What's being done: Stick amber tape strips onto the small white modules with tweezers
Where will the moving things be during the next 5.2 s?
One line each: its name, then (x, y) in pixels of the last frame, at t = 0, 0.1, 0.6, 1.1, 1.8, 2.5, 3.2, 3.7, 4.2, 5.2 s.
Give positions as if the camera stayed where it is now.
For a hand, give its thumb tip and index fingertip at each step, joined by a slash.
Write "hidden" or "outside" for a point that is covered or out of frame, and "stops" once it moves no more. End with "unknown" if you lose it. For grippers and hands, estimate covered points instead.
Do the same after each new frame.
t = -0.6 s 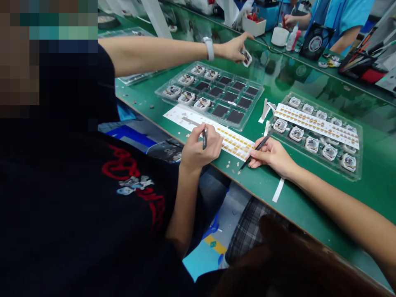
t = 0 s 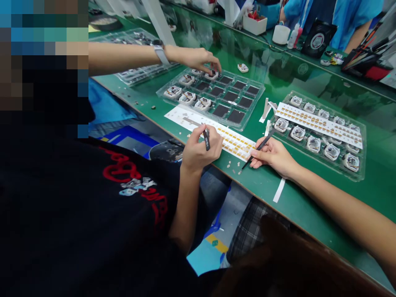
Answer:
black tweezers: (258, 149) (257, 149) (355, 178) (347, 181) (343, 182) (341, 181) (280, 160) (258, 152) stops
right hand: (247, 154)/(256, 146) (246, 154)/(255, 146) (342, 180)/(344, 176) (335, 183)/(339, 178) (335, 186)/(336, 178) (331, 184)/(336, 178) (272, 158)/(279, 158) (247, 154)/(254, 153) stops

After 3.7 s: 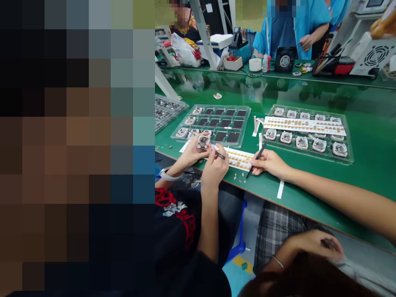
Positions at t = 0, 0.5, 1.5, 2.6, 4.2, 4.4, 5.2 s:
black tweezers: (256, 161) (256, 161) (255, 160) (342, 164) (323, 138) (261, 148) (256, 150)
left hand: (339, 245)/(345, 248) (202, 155)/(208, 148) unknown
right hand: (247, 164)/(252, 162) (247, 164)/(252, 162) (246, 166)/(252, 162) (335, 164)/(335, 165) (313, 142)/(315, 142) (253, 150)/(262, 147) (247, 151)/(256, 150)

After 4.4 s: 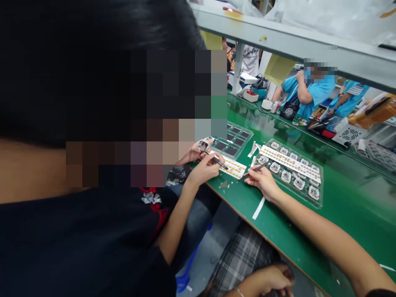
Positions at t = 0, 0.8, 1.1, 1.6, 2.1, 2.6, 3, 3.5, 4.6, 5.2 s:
black tweezers: (254, 170) (249, 171) (250, 169) (246, 168) (248, 165) (247, 166) (246, 168) (245, 168) (246, 168) (245, 171)
left hand: (218, 155)/(215, 155) (211, 158)/(212, 158) (212, 159)/(212, 160) (207, 157)/(206, 154) (215, 164)/(215, 162) (213, 159)/(212, 156) (215, 159)/(214, 156) (217, 159)/(215, 154) (207, 152)/(214, 150) (228, 161)/(227, 158)
right hand: (248, 169)/(255, 170) (241, 169)/(248, 170) (242, 169)/(248, 169) (240, 168)/(246, 167) (239, 167)/(245, 167) (237, 168)/(244, 167) (239, 169)/(244, 168) stops

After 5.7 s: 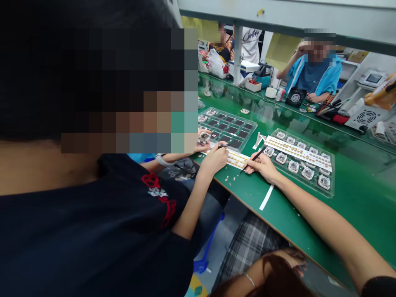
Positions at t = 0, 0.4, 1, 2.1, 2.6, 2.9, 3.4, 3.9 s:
black tweezers: (252, 159) (272, 162) (316, 195) (333, 192) (388, 213) (372, 217) (379, 229) (377, 229)
left hand: (226, 151)/(230, 152) (214, 147)/(225, 150) (290, 211)/(292, 209) (298, 218)/(301, 198) unknown
right hand: (247, 162)/(251, 160) (266, 163)/(268, 162) (311, 191)/(312, 193) (335, 188)/(333, 187) (388, 195)/(378, 195) (370, 204)/(359, 191) (376, 214)/(363, 204) (380, 218)/(359, 218)

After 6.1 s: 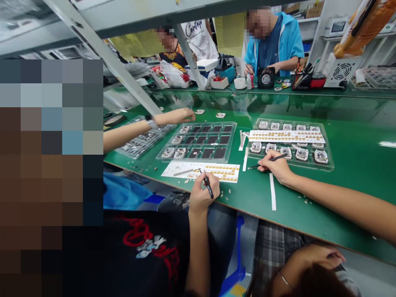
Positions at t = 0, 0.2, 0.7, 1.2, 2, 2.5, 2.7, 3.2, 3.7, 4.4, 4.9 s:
left hand: (205, 171)/(209, 181) (203, 171)/(211, 180) (203, 171)/(212, 182) (186, 172)/(211, 174) (188, 176)/(197, 177) (187, 169)/(185, 182) (184, 169)/(192, 179) (190, 166)/(192, 164) (180, 168)/(196, 170) unknown

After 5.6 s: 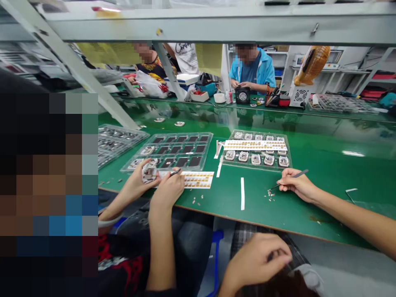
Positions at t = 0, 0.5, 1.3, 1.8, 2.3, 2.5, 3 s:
black tweezers: (290, 179) (291, 182) (298, 179) (303, 159) (339, 167) (348, 168) (346, 161)
clear tray of white modules with tape sheet: (256, 149) (256, 149) (256, 149) (259, 151) (288, 159) (295, 159) (298, 159)
left hand: (288, 254)/(293, 258) (269, 202)/(269, 194) (265, 200)/(265, 191) (241, 161)/(231, 154) (270, 180)/(262, 164) (273, 183)/(268, 166) (279, 179)/(267, 166)
right hand: (277, 181)/(284, 179) (277, 186)/(283, 183) (286, 178)/(288, 179) (291, 156)/(294, 158) (335, 165)/(336, 162) (343, 165)/(344, 161) (342, 158)/(344, 158)

